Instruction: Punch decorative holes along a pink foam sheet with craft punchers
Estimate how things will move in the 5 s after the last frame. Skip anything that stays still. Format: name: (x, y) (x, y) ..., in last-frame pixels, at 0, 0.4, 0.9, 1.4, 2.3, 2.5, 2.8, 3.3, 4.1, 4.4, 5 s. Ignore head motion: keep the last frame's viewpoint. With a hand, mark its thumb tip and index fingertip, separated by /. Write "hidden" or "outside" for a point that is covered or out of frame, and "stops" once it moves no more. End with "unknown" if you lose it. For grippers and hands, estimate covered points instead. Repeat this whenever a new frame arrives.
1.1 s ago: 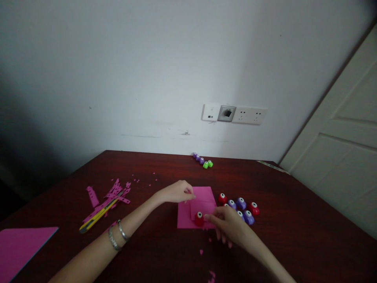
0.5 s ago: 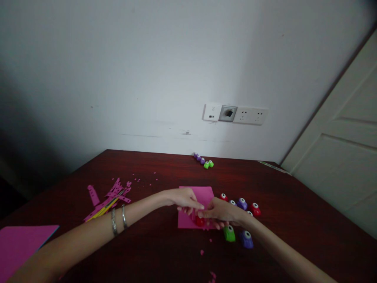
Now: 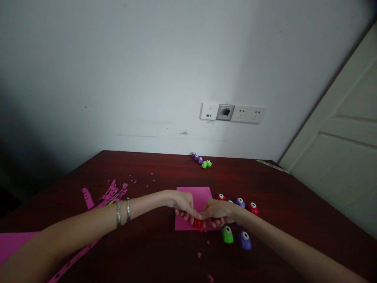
red craft puncher: (198, 222) (197, 222) (197, 221) (197, 222) (197, 220) (197, 219) (197, 221) (199, 217) (202, 213) (202, 213) (205, 210)
small punched pink foam sheet: (206, 224) (206, 224) (206, 224) (206, 224) (201, 207) (202, 207) (203, 207) (203, 207) (206, 198) (208, 199) (207, 195)
left hand: (204, 222)/(193, 226) (203, 221)/(191, 223) (204, 219)/(189, 222) (204, 221)/(190, 223) (195, 212)/(192, 206) (195, 213)/(192, 206) (195, 213)/(192, 206) (195, 203)/(190, 200) (199, 196)/(193, 199) stops
right hand: (197, 218)/(206, 228) (196, 219)/(205, 225) (198, 221)/(204, 225) (197, 221)/(205, 226) (197, 218)/(203, 224) (194, 220)/(202, 225) (195, 221)/(201, 226) (200, 219)/(203, 222) (203, 217)/(207, 219) (202, 217)/(207, 219) (205, 214)/(209, 216)

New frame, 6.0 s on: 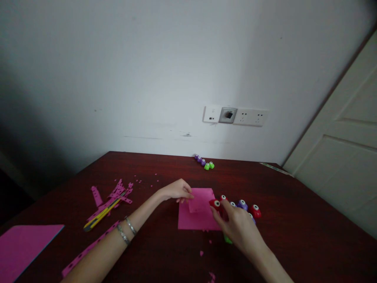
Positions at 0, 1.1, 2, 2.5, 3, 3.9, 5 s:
red craft puncher: (216, 205) (261, 232) stops
green craft puncher: (207, 167) (207, 167) (207, 167) (207, 165) (199, 165) (192, 188) (205, 190)
left hand: (196, 198)/(190, 201) (195, 204)/(193, 202) (206, 168)/(202, 168) (209, 169)/(205, 166) (202, 168)/(198, 171) (196, 191)/(193, 190) (187, 191)/(194, 188)
right hand: (214, 208)/(220, 213) (257, 230)/(264, 242) (267, 223)/(267, 227) (264, 223)/(265, 232) (254, 215)/(256, 223) (201, 199)/(194, 188) (206, 195)/(205, 186)

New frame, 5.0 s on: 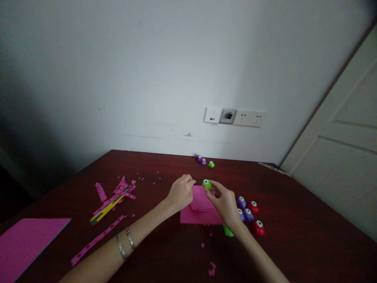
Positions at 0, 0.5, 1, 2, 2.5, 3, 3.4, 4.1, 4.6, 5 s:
green craft puncher: (207, 185) (212, 204) (205, 211) (205, 214) (205, 209) stops
small punched pink foam sheet: (201, 202) (200, 202) (201, 201) (204, 200) (206, 195) stops
left hand: (189, 187)/(196, 185) (195, 205)/(191, 193) (194, 208)/(190, 196) (194, 200)/(190, 198) (196, 197)/(193, 196) stops
right hand: (207, 190)/(207, 182) (209, 209)/(211, 204) (204, 215)/(205, 214) (204, 218)/(204, 214) (205, 212)/(206, 211) (204, 212)/(207, 215) stops

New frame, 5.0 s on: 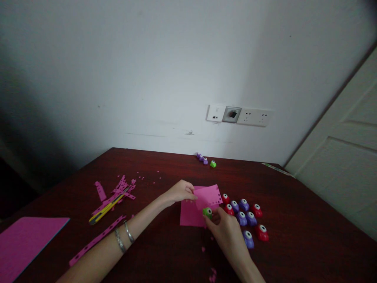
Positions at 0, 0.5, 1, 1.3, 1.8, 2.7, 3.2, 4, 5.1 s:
green craft puncher: (207, 212) (207, 213) (206, 214) (205, 214) (201, 213) (197, 212) stops
small punched pink foam sheet: (208, 197) (208, 198) (209, 199) (210, 200) (209, 203) (205, 202) (202, 204) stops
left hand: (200, 200)/(196, 198) (200, 202)/(197, 199) (201, 204)/(198, 201) (201, 205)/(198, 202) (200, 207)/(195, 204) (196, 206)/(191, 205) (189, 197)/(188, 195) (184, 204)/(184, 201) (197, 225)/(186, 213)
right hand: (208, 215)/(210, 219) (208, 215)/(209, 218) (207, 215)/(208, 219) (207, 217)/(210, 220) (203, 214)/(207, 217) (199, 213)/(203, 216) (212, 210)/(210, 211) (208, 216)/(202, 194) (208, 216)/(202, 195)

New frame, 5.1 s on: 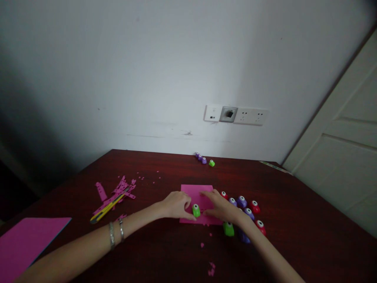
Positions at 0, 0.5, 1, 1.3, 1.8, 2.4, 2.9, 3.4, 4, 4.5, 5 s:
left hand: (196, 221)/(185, 210) (192, 220)/(183, 211) (197, 201)/(186, 208) (200, 204)/(189, 211) (201, 206)/(189, 211) (199, 207)/(190, 209) (199, 207)/(190, 208) (200, 211)/(190, 211) (196, 193)/(194, 193) (197, 197)/(194, 195) (194, 198)/(193, 198)
right hand: (207, 213)/(200, 193) (205, 211)/(200, 192) (194, 203)/(205, 213) (192, 203)/(204, 214) (190, 205)/(203, 215) (191, 204)/(203, 214) (188, 202)/(203, 213) (190, 203)/(206, 215) (196, 204)/(199, 209) (194, 212)/(201, 214) (195, 211)/(199, 214)

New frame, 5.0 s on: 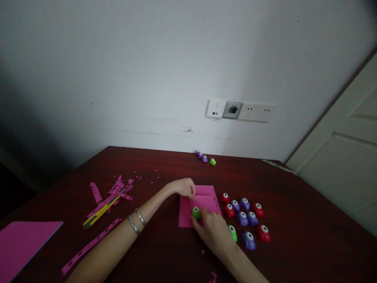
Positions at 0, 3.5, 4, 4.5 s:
green craft puncher: (196, 213) (264, 250) stops
left hand: (194, 201)/(193, 200) (211, 164)/(212, 160) (212, 163)/(212, 159) (205, 167)/(206, 161)

